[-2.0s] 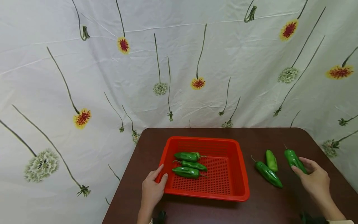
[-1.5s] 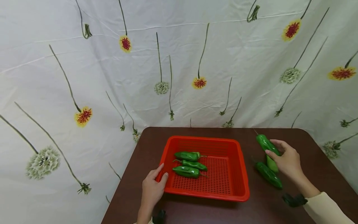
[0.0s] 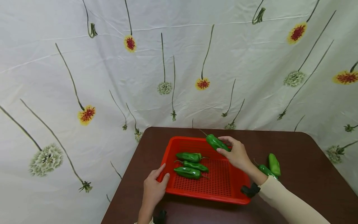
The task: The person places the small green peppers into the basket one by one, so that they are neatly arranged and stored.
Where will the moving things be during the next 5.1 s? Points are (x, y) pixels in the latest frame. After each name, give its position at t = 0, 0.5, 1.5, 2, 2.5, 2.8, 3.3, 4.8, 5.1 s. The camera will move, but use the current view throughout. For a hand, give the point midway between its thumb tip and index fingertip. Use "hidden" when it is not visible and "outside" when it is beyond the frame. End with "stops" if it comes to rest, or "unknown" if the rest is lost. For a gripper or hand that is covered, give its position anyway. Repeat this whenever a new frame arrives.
dark green pepper: (217, 144) (207, 143) (193, 152) (190, 160) (190, 163) (190, 165) (190, 165) (192, 167) (193, 167)
right hand: (210, 144) (200, 143) (187, 152) (184, 159) (184, 163) (183, 164) (183, 164) (185, 158) (187, 150)

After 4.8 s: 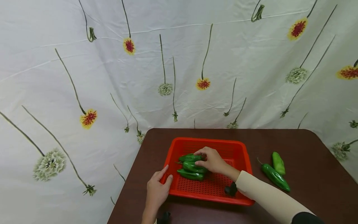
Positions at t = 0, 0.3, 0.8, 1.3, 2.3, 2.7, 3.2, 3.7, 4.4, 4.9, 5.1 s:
right hand: (188, 159) (189, 151) (202, 136) (223, 130) (269, 140) (274, 148) (277, 155) (274, 157) (269, 159) stops

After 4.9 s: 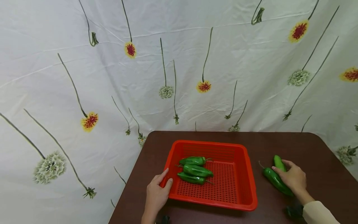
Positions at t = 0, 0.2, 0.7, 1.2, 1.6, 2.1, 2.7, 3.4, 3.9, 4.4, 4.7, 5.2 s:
light green pepper: (280, 165) (280, 164) (280, 165) (282, 164) (284, 159) (281, 147) (266, 133) (232, 133) (211, 142) (199, 152) (197, 155) (196, 159)
right hand: (271, 163) (270, 163) (272, 164) (276, 164) (276, 159) (273, 147) (258, 133) (224, 133) (203, 142) (191, 152) (189, 154) (188, 159)

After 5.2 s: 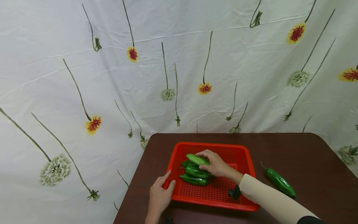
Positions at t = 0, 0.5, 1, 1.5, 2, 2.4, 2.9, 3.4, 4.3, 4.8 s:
light green pepper: (198, 161) (197, 163) (197, 165) (196, 165) (196, 166) (204, 175) (208, 177) stops
right hand: (190, 160) (189, 163) (190, 166) (190, 166) (190, 166) (190, 166) (191, 161) (193, 154) (215, 136) (245, 135)

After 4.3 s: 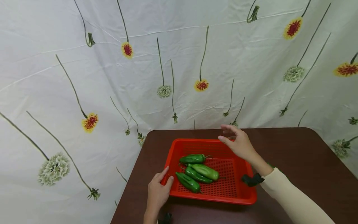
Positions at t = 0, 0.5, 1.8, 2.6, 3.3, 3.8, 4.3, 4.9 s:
long dark green pepper: (275, 176) (275, 176) (275, 176) (274, 175) (274, 174) (274, 174) (275, 169) (282, 151)
right hand: (212, 132) (241, 131) (267, 157) (266, 170) (267, 175) (267, 174) (269, 169) (276, 151)

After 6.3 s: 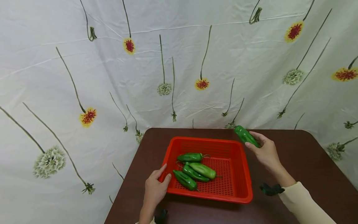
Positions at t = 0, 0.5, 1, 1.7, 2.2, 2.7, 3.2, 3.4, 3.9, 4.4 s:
long dark green pepper: (246, 137) (218, 139) (204, 149) (196, 155) (195, 162) (195, 164) (195, 164) (195, 166) (195, 167) (198, 179)
right hand: (240, 136) (212, 140) (198, 149) (190, 156) (188, 162) (189, 165) (189, 165) (189, 166) (189, 167) (191, 164)

